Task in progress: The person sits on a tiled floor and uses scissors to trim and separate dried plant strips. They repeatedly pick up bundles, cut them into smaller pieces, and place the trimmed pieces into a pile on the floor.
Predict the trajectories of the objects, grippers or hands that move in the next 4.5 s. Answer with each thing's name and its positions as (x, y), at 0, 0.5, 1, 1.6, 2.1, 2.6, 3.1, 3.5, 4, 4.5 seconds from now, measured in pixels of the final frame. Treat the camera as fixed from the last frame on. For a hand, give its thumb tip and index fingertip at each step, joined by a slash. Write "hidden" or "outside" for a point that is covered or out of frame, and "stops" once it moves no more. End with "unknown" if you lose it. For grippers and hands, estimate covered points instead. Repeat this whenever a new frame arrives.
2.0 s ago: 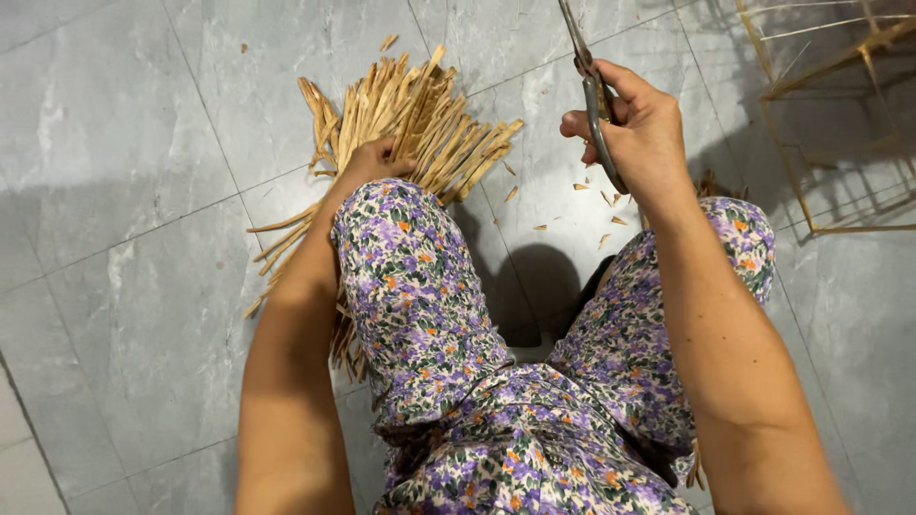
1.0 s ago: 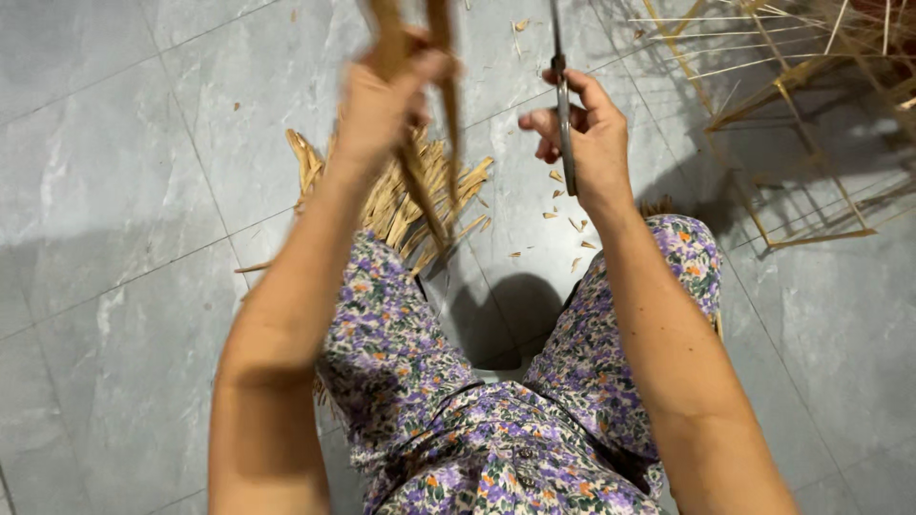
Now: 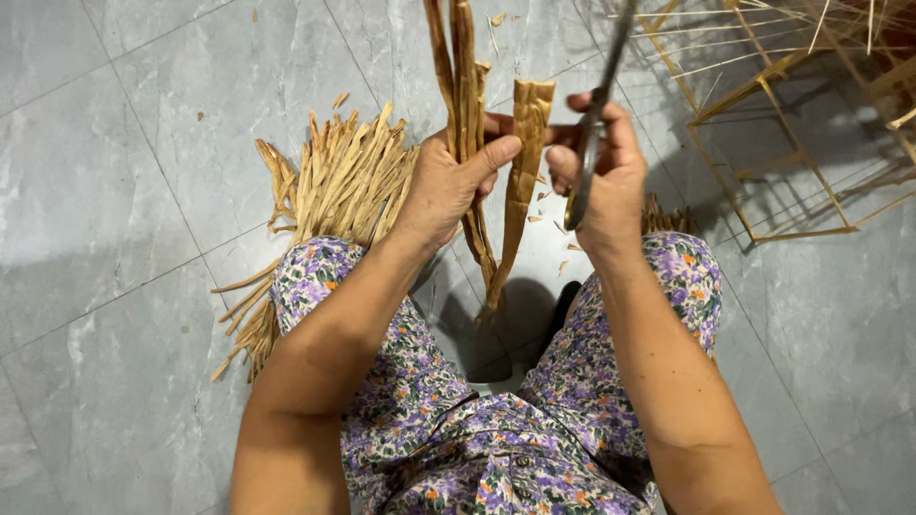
metal scissors: (597, 109) (609, 119) (609, 115) (604, 124) (599, 124) (576, 147) (544, 148) (621, 116) (659, 170) (645, 127)
bunch of dried plant strips: (484, 150) (502, 161) (501, 165) (497, 169) (495, 179) (475, 163) (457, 178) (544, 143) (626, 129) (549, 170)
left hand: (515, 144)/(512, 137) (529, 164)/(524, 154) (539, 177)/(530, 153) (530, 169)/(522, 164) (530, 169)/(525, 160) (522, 162)/(512, 154) (502, 171)/(499, 170) (576, 141)/(568, 130) (636, 117)/(616, 124) (575, 162)/(564, 134)
right hand: (548, 153)/(574, 105) (558, 158)/(586, 108) (549, 159)/(587, 108) (544, 157)/(590, 110) (543, 155)/(591, 112) (534, 156)/(573, 112) (515, 161)/(535, 128) (596, 140)/(606, 104) (618, 155)/(635, 123) (582, 156)/(629, 123)

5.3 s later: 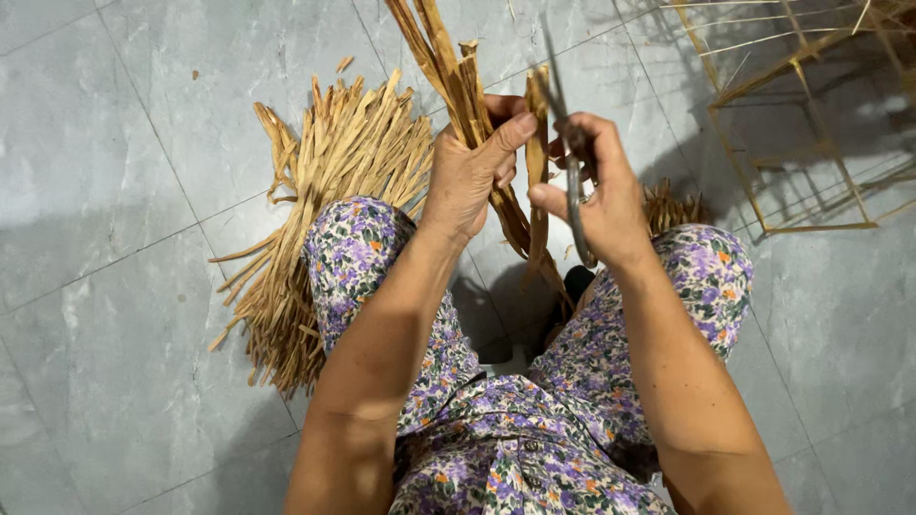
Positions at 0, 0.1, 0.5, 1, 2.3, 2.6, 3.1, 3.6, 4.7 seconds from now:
metal scissors: (568, 143) (560, 143) (550, 147) (547, 147) (559, 126) (576, 112) (596, 106) (620, 104) (547, 150)
bunch of dried plant strips: (490, 150) (489, 150) (477, 149) (479, 149) (494, 160) (508, 165) (536, 162) (527, 168) (504, 156)
left hand: (526, 124)/(523, 115) (524, 122)/(520, 114) (512, 121)/(504, 115) (510, 114)/(504, 113) (525, 128)/(524, 123) (543, 146)/(537, 144) (563, 170)/(555, 145) (552, 161)/(544, 165) (526, 132)/(520, 139)
right hand: (530, 188)/(570, 121) (521, 196)/(561, 129) (514, 196)/(551, 134) (514, 188)/(542, 143) (526, 166)/(550, 118) (551, 146)/(573, 110) (547, 137)/(581, 99) (568, 134)/(598, 98) (514, 187)/(533, 151)

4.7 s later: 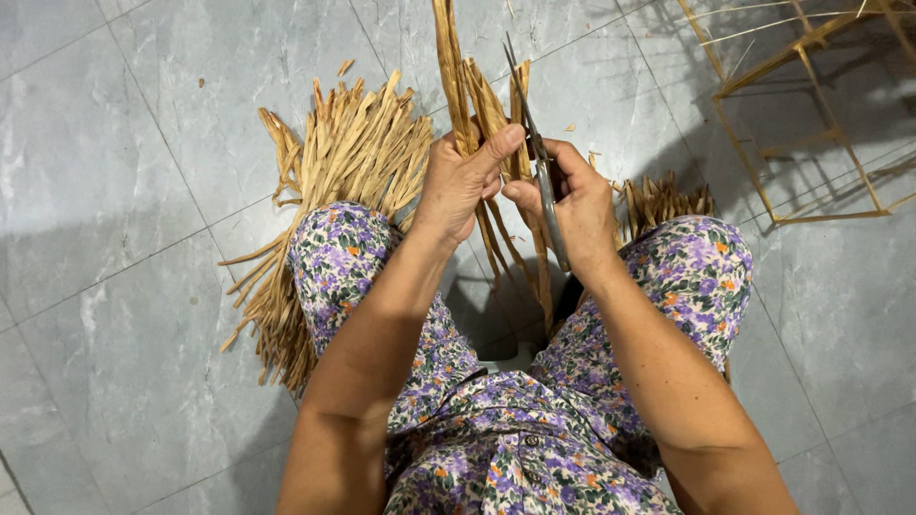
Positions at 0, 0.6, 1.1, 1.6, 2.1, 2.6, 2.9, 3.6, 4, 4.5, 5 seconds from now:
metal scissors: (538, 150) (553, 136) (602, 113) (600, 101) (562, 120) (552, 126) (576, 130) (539, 161) (539, 161) (575, 131) (581, 123)
bunch of dried plant strips: (494, 157) (493, 165) (498, 160) (536, 172) (519, 172) (506, 172) (499, 170) (496, 168) (494, 170) (504, 173) (514, 181)
left hand: (514, 133)/(509, 139) (515, 139)/(511, 142) (525, 144)/(521, 143) (554, 171)/(556, 159) (522, 134)/(522, 142) (527, 145)/(529, 138) (510, 132)/(509, 122) (508, 131)/(508, 123) (506, 130)/(508, 123) (520, 138)/(519, 134) (537, 157)/(533, 150)
right hand: (505, 189)/(525, 151) (515, 177)/(536, 139) (544, 154)/(582, 112) (550, 142)/(582, 107) (528, 176)/(548, 131) (523, 179)/(544, 132) (536, 171)/(557, 129) (513, 196)/(526, 167) (509, 194)/(522, 176) (524, 173)/(547, 144) (538, 164)/(560, 132)

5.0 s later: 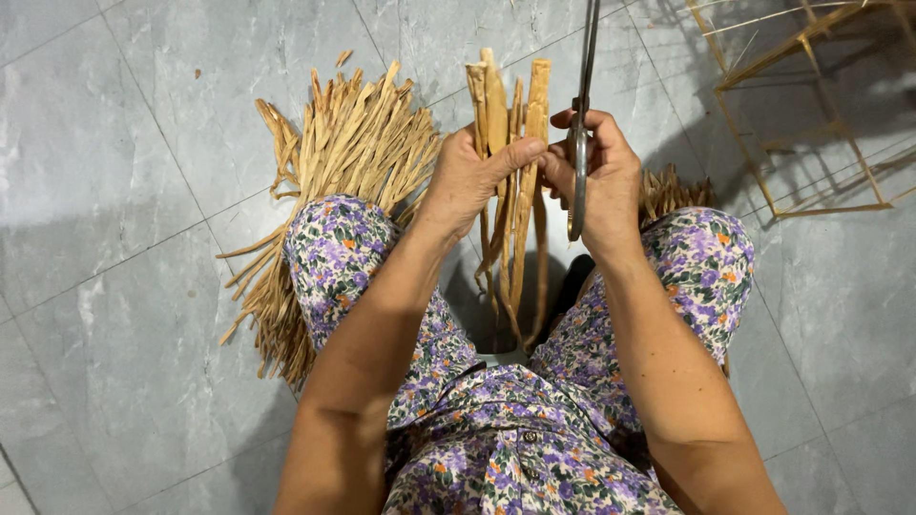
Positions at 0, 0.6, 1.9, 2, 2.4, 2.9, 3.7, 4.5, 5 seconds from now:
metal scissors: (581, 112) (587, 116) (540, 145) (541, 146) (573, 129) (523, 162) (532, 146) (564, 141) (559, 147)
bunch of dried plant strips: (512, 172) (503, 166) (496, 163) (497, 163) (497, 166) (485, 163) (494, 174) (478, 165) (478, 170)
left hand: (536, 146)/(532, 140) (524, 130)/(518, 126) (517, 129)/(507, 120) (517, 128)/(508, 120) (516, 124)/(514, 127) (482, 97)/(494, 101) (511, 110)/(497, 140) (498, 108)/(494, 107) (496, 109)/(495, 104)
right hand: (537, 154)/(560, 121) (523, 162)/(553, 122) (507, 178)/(524, 158) (509, 179)/(526, 163) (522, 167)/(547, 146) (489, 190)/(514, 156) (492, 189)/(502, 156) (512, 180)/(524, 150) (507, 184)/(521, 154)

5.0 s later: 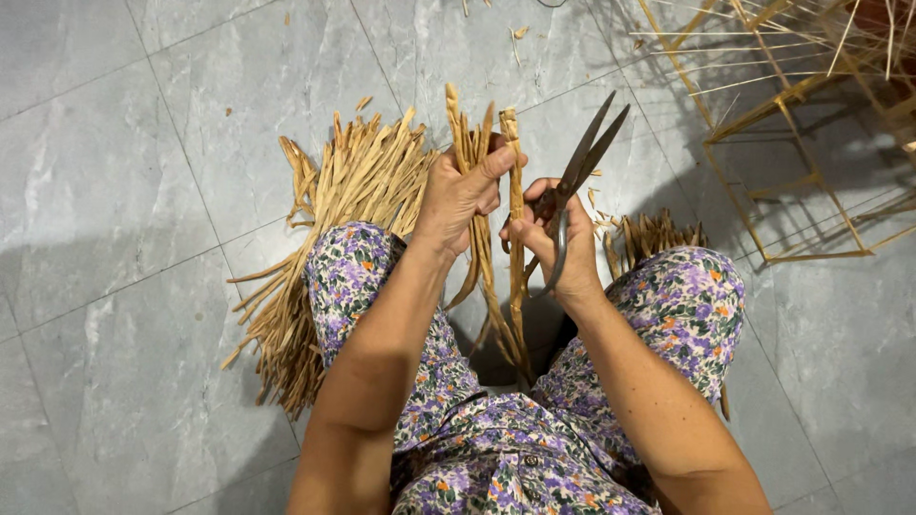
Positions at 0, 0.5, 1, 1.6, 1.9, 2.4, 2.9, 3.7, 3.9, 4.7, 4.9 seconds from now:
metal scissors: (564, 190) (534, 192) (536, 193) (543, 183) (557, 172) (579, 167) (519, 158) (728, 264) (687, 288) (779, 225) (782, 247)
bunch of dried plant strips: (488, 207) (481, 206) (483, 205) (487, 204) (488, 203) (500, 204) (475, 168) (717, 276) (693, 303) hidden hidden
left hand: (508, 153)/(506, 149) (509, 159)/(504, 152) (515, 160)/(506, 154) (524, 167)/(516, 161) (514, 153)/(515, 148) (548, 188)/(537, 179) (493, 146)/(496, 142) (440, 147)/(427, 128) (451, 147)/(440, 130) (325, 137)/(321, 130) (401, 226)/(398, 222)
right hand: (515, 222)/(528, 195) (504, 225)/(521, 199) (505, 221)/(520, 211) (509, 210)/(525, 193) (517, 198)/(531, 189) (571, 199)/(591, 155) (490, 193)/(514, 150) (715, 273)/(727, 262) (697, 281)/(702, 284) (772, 246)/(775, 226) (760, 191)/(742, 181)

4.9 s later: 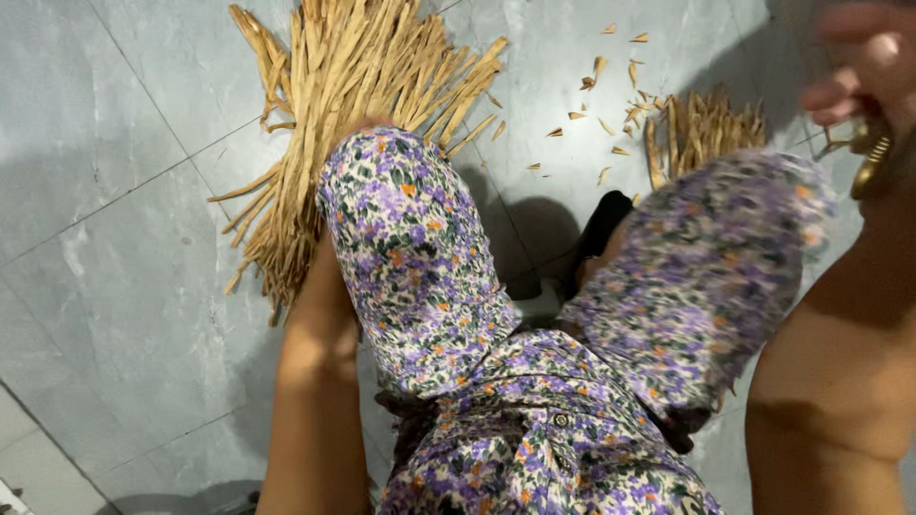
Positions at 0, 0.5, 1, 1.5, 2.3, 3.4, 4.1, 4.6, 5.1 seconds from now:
metal scissors: (873, 143) (687, 8) (670, 11) outside outside outside (607, 5) (593, 16) (589, 11)
bunch of dried plant strips: hidden hidden hidden (353, 42) (550, 43) (513, 13) (513, 32) (517, 45) (518, 45)
left hand: (384, 127)/(378, 121) (408, 186)/(405, 184) (411, 169)/(408, 168) (368, 69)/(373, 67) (543, 57)/(553, 61) outside outside outside (534, 1)/outside
right hand: (865, 64)/(839, 50) (624, 41)/outside (619, 50)/(648, 2) (559, 38)/outside outside (537, 61)/(565, 13) (545, 77)/(581, 12) (537, 78)/(574, 26) (543, 67)/(563, 43)

